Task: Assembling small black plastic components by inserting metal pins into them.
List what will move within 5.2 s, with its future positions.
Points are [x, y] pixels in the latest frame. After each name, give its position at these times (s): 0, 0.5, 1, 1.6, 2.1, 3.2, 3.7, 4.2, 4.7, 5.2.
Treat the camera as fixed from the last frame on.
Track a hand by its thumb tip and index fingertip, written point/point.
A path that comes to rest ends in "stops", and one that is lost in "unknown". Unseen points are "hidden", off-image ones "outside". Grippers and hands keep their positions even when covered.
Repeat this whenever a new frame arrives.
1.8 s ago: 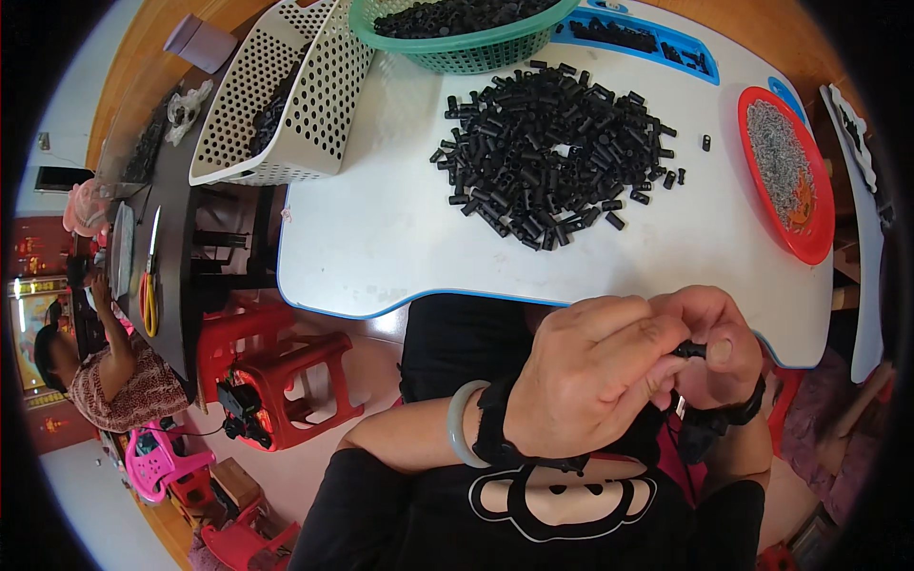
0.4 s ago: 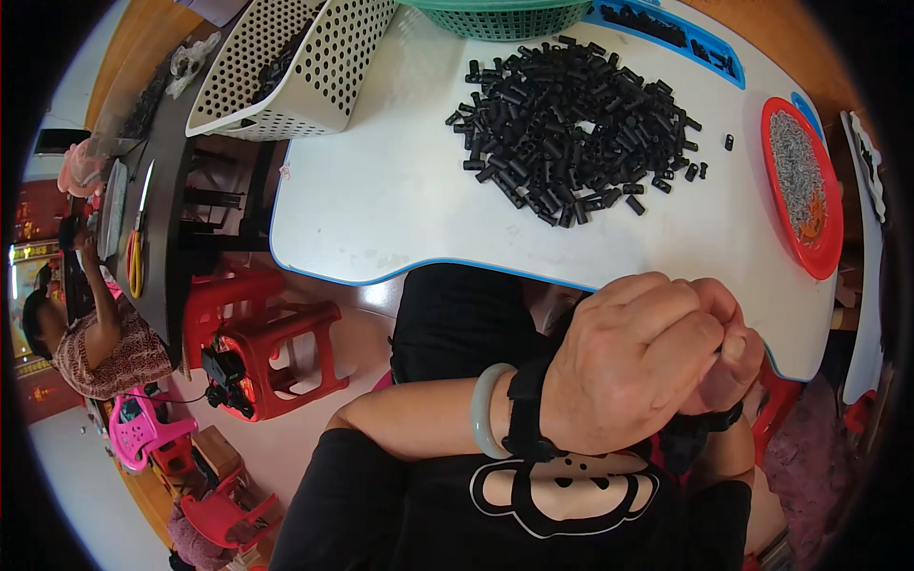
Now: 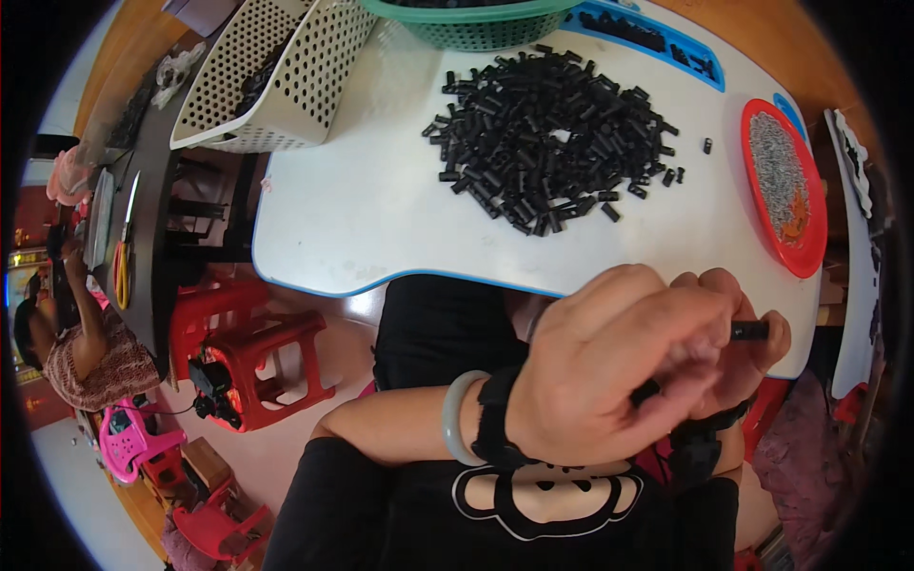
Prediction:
black plastic tube component: [748, 331] [791, 346] [687, 256] hidden hidden hidden hidden hidden hidden hidden
black plastic tube component: [707, 146] [707, 146] [707, 146] [707, 146] hidden [740, 262] [698, 339] [686, 356] [661, 317] [650, 286]
left hand: [690, 369]/[715, 308] [664, 348]/[675, 317] [614, 284]/[616, 244] [605, 289]/[617, 260] [603, 286]/[603, 263] [624, 289]/[632, 258] [671, 355]/[695, 315] [662, 369]/[689, 340] [646, 329]/[659, 310] [645, 301]/[645, 281]
right hand: [782, 325]/[710, 336] [823, 344]/[766, 355] [715, 267]/[669, 242] [264, 77]/[272, 63] [653, 134]/[642, 114] [730, 277]/[728, 245] [711, 343]/[698, 281] [696, 357]/[701, 326] [670, 324]/[677, 303] [775, 245]/[778, 240]

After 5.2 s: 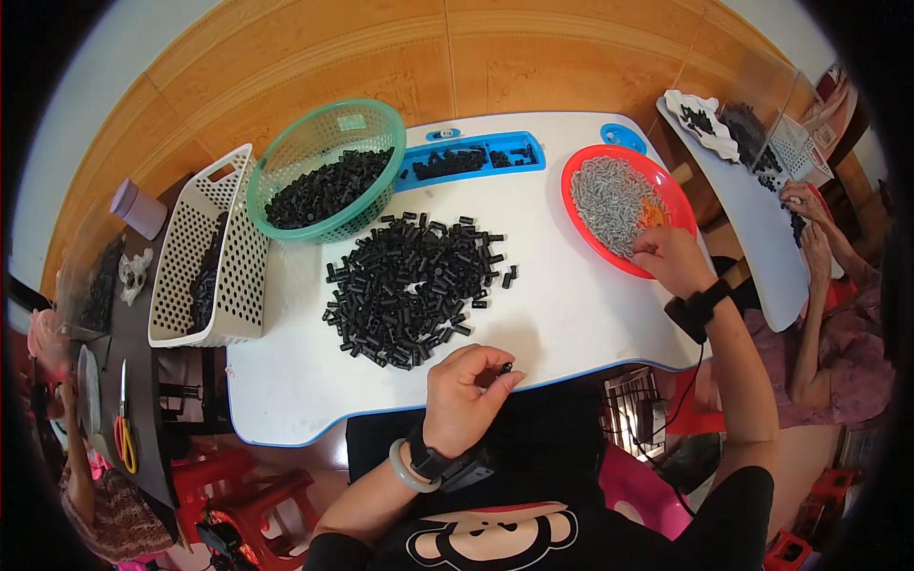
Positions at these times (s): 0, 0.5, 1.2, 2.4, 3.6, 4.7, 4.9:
black plastic tube component: [506, 368] [502, 366] [503, 366] [491, 399] [485, 358] stops
left hand: [514, 378]/[507, 364] [512, 373]/[502, 364] [514, 374]/[508, 361] [498, 409]/[489, 393] [492, 366]/[485, 359] stops
right hand: [639, 263]/[642, 256] [632, 259]/[627, 249] [628, 255]/[627, 250] [508, 399]/[494, 393] [472, 193]/[468, 191] [438, 179]/[443, 175] [448, 167]/[452, 164]

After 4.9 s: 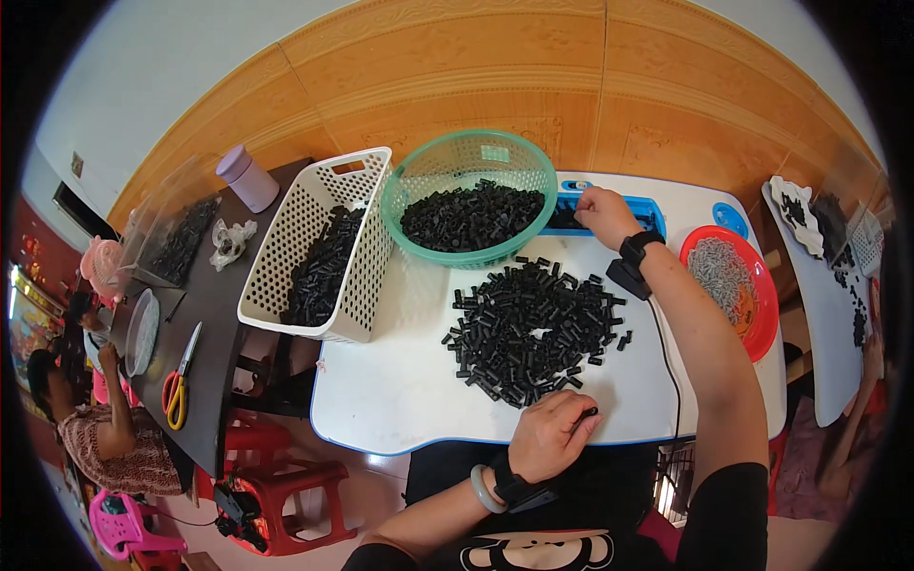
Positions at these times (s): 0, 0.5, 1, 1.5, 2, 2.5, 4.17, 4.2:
black plastic tube component: [590, 413] [589, 410] [600, 463] [593, 475] [593, 476] hidden [583, 469] [584, 468]
small black plastic insert: hidden [626, 350] [614, 459] [602, 469] [596, 474] hidden hidden hidden
left hand: [596, 419]/[589, 411] [591, 422]/[589, 412] [605, 481]/[594, 464] [599, 491]/[587, 474] [591, 488]/[583, 471] [582, 492]/[575, 477] [580, 476]/[584, 462] [579, 475]/[583, 461]
right hand: [577, 219]/[581, 217] [631, 353]/[629, 335] [628, 461]/[622, 449] [611, 470]/[609, 461] [608, 475]/[599, 469] [598, 486]/[583, 479] [598, 471]/[575, 464] [597, 469]/[575, 463]

